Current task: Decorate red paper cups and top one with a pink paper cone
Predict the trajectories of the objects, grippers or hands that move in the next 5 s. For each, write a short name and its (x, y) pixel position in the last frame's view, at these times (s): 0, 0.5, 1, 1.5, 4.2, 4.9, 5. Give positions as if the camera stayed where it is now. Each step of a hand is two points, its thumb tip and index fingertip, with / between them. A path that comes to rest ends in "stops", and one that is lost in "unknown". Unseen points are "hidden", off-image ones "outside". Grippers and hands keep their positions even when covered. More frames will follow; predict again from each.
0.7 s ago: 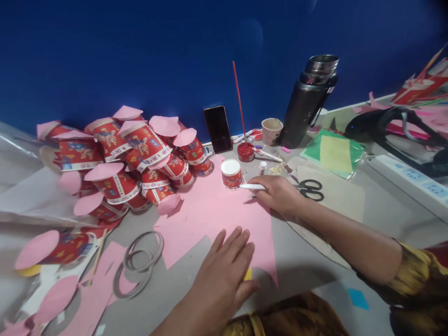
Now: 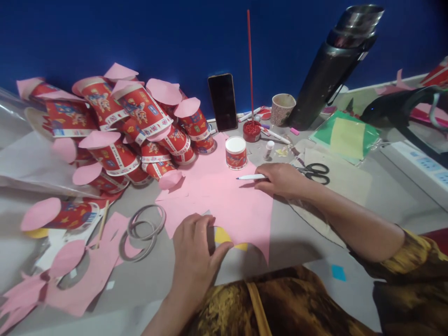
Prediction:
white marker with blue end: (253, 177) (253, 173) (253, 172) (253, 174) (266, 156) (246, 177) (244, 181)
large pink paper sheet with cut edges: (224, 205) (223, 200) (220, 199) (223, 199) hidden (196, 226) (197, 227)
left hand: (228, 237)/(213, 219) (219, 237)/(217, 235) (207, 222)/(206, 208) (209, 219)/(209, 215) unknown
right hand: (255, 185)/(259, 182) (258, 182)/(257, 176) (256, 176)/(255, 176) (259, 180)/(260, 179) (254, 164)/(258, 177) (249, 181)/(246, 183) (247, 185)/(244, 188)

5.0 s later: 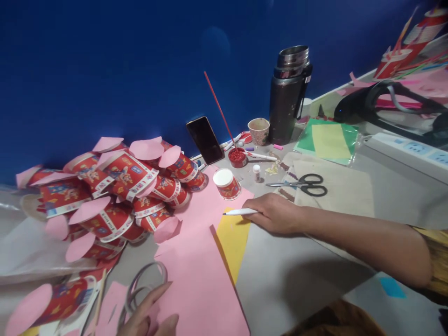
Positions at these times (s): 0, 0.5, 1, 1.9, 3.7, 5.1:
white marker with blue end: (243, 212) (244, 211) (247, 201) (253, 195) (264, 195) (266, 201)
large pink paper sheet with cut edges: (204, 280) (214, 281) (222, 278) (227, 277) (224, 263) (224, 263)
thin grey tape ring: (148, 285) (148, 285) (148, 285) (148, 285) hidden (232, 228)
right hand: (247, 216)/(244, 220) (246, 217)/(240, 214) (248, 208)/(249, 212) (248, 203)/(251, 209) (263, 206)/(274, 211) (266, 210)/(273, 213)

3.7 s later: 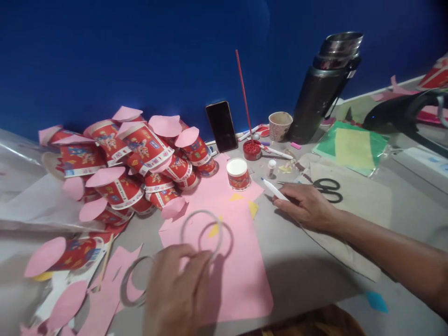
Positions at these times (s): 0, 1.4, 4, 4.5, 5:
right hand: (274, 202)/(282, 209) (276, 206)/(281, 211) (277, 205)/(288, 211) (277, 204)/(284, 209) (278, 208)/(294, 213)

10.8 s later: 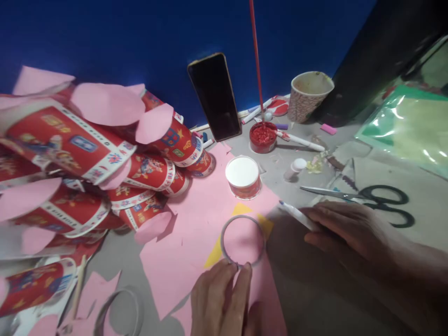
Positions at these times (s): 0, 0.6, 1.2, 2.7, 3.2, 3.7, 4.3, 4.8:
white marker with blue end: hidden (295, 218) (295, 219) (286, 217) stops
white marker with red tip: (301, 141) (301, 141) (301, 141) (301, 141) (292, 137) (326, 122) (271, 249) (249, 248)

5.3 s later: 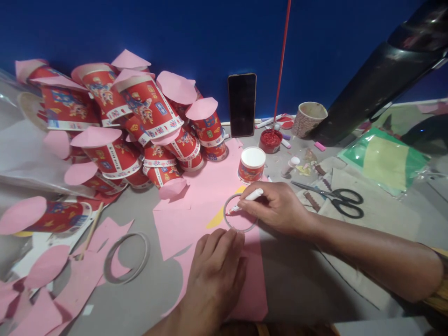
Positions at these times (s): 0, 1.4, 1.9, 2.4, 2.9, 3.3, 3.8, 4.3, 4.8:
white marker with blue end: (277, 200) (277, 200) (277, 200) (277, 199) (281, 201) (276, 198) (248, 203) (244, 205) (245, 207)
white marker with red tip: (246, 201) (314, 134) (293, 147) (298, 151) stops
right hand: (238, 201)/(239, 209) (315, 135)/(311, 137) (299, 153)/(295, 155) (292, 203)/(283, 204) (288, 219)/(284, 219) (271, 195)/(272, 200) (243, 203)/(240, 210) (240, 205)/(235, 211) (240, 207)/(237, 212)

